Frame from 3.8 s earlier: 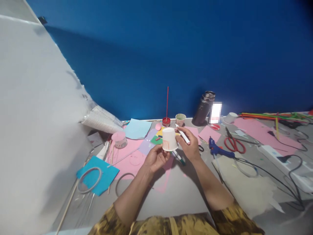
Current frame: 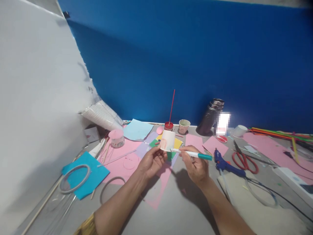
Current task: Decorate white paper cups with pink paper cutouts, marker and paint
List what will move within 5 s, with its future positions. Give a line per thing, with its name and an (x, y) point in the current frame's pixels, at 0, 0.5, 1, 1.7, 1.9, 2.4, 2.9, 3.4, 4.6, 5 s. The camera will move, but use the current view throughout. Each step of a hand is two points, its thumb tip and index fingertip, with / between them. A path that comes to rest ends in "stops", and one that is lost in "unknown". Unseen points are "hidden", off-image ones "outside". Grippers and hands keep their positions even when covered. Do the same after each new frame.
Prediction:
white paper cup: (167, 140) (167, 139) (168, 140) (164, 138) (164, 139) (165, 145) (163, 158) stops
white marker with pink end: (184, 160) (184, 160) (184, 160) (184, 160) (184, 160) (186, 165) (175, 159) (164, 150) stops
white marker with teal cap: (192, 154) (202, 150) (194, 156) (179, 171) (174, 179) stops
left hand: (161, 147)/(159, 145) (160, 145)/(160, 144) (168, 148)/(164, 152) (161, 147)/(159, 147) (161, 147)/(159, 148) (160, 147)/(160, 147) (158, 152)/(156, 157) (159, 151)/(158, 159) stops
right hand: (184, 151)/(181, 151) (193, 146)/(189, 145) (184, 152)/(181, 151) (184, 175)/(174, 166) (182, 169)/(178, 164) (188, 156)/(181, 151) (178, 149)/(177, 151) (170, 146)/(170, 150) stops

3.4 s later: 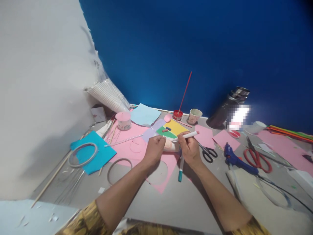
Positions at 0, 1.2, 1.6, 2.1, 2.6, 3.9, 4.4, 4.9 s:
white marker with pink end: (186, 136) (185, 137) (186, 137) (184, 139) (186, 137) (190, 134) (192, 131) (190, 135)
left hand: (167, 138)/(165, 146) (166, 140)/(165, 146) (167, 139)/(166, 146) (166, 139)/(165, 145) (166, 139)/(166, 145) (168, 140)/(165, 147) (169, 137)/(168, 143) (170, 139)/(170, 137)

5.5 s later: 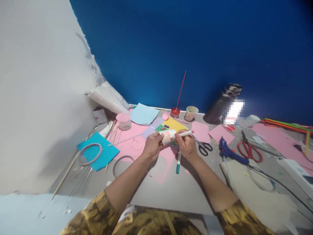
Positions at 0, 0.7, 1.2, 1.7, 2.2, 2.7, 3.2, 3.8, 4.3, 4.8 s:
white paper cup: (168, 136) (168, 137) (168, 138) (167, 137) (171, 135) (177, 136) (173, 132) (170, 130) stops
white marker with pink end: (183, 134) (183, 134) (183, 135) (183, 135) (194, 131) (191, 133) (197, 131) (196, 138) (196, 139) (200, 134)
left hand: (166, 134)/(167, 133) (166, 135)/(167, 131) (165, 134)/(167, 132) (164, 133)/(166, 132) (165, 132)/(166, 126) (166, 133)/(170, 134) (169, 136)/(173, 132) (166, 133)/(170, 130) stops
right hand: (177, 134)/(176, 137) (176, 134)/(176, 136) (177, 134)/(177, 136) (176, 134)/(176, 137) (189, 127)/(185, 125) (185, 131)/(184, 126) (193, 129)/(188, 123) (192, 132)/(185, 133) (192, 132)/(184, 135) (195, 128)/(189, 132)

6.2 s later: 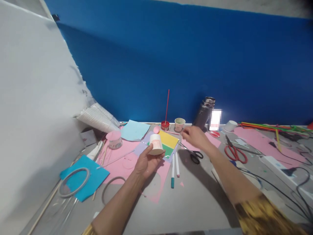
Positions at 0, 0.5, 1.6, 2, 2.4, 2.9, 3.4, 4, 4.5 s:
white paper cup: (156, 144) (153, 145) (159, 146) (159, 146) (158, 145) (156, 145) (153, 145) (169, 152) (167, 143)
long red paintbrush: (167, 106) (170, 105) (198, 141) (200, 141) (204, 140) (206, 139) (206, 139) (188, 160) (192, 154)
left hand: (153, 145)/(156, 143) (152, 145)/(152, 142) (154, 143)/(160, 144) (153, 143)/(160, 143) (150, 143)/(160, 143) (150, 144)/(161, 144) (154, 148)/(159, 142) (172, 161)/(160, 142) (163, 151)/(162, 155)
right hand: (181, 133)/(182, 136) (168, 109)/(168, 113) (185, 142)/(183, 143) (186, 141)/(185, 143) (188, 140)/(186, 142) (188, 140)/(186, 142) (190, 139)/(188, 141) (172, 150)/(174, 142) (183, 142)/(182, 133)

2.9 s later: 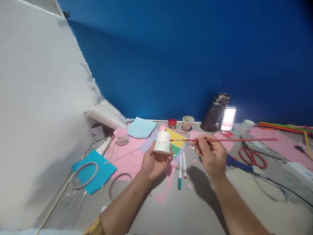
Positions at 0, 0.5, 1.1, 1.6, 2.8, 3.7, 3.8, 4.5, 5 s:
white paper cup: (162, 142) (160, 142) (176, 151) (174, 141) (172, 139) (168, 140) (169, 140) stops
long red paintbrush: (223, 140) (222, 139) (198, 161) (204, 155) (232, 159) (233, 164) (233, 164) (235, 160) (233, 163)
left hand: (156, 142)/(168, 142) (160, 146)/(165, 139) (180, 161)/(167, 140) (170, 149)/(168, 153) (166, 149)/(167, 156) (165, 147)/(166, 154) (166, 148)/(166, 154) (167, 148)/(167, 153) (166, 146)/(165, 150)
right hand: (198, 139)/(196, 141) (200, 138)/(197, 140) (179, 149)/(182, 140) (192, 141)/(191, 132) (200, 147)/(195, 148) (195, 150)/(190, 152) (195, 151)/(191, 152) (199, 149)/(194, 153) (195, 150)/(190, 153)

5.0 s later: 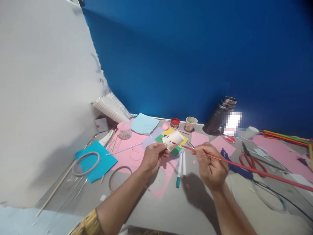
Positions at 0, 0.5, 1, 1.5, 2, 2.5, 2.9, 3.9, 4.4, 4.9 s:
white paper cup: (173, 140) (173, 141) (172, 141) (172, 140) (177, 140) (178, 142) (178, 139) (160, 140) (163, 141) (160, 133)
long red paintbrush: (240, 166) (237, 168) (241, 167) (241, 167) (249, 165) (254, 165) (266, 159) (241, 150) (245, 156) (198, 137)
left hand: (169, 144)/(167, 148) (170, 145)/(169, 150) (169, 145)/(168, 149) (168, 144)/(167, 147) (172, 150)/(172, 156) (172, 151)/(174, 156) (171, 145)/(171, 148) (164, 147)/(167, 137) (165, 149)/(168, 139) (161, 139)/(161, 137)
right hand: (199, 151)/(194, 152) (196, 150)/(191, 152) (201, 151)/(196, 153) (201, 150)/(196, 152) (207, 148)/(202, 151) (209, 146)/(203, 149) (234, 142)/(223, 142) (230, 144)/(216, 144) (229, 148)/(216, 148) (199, 131)/(195, 127)

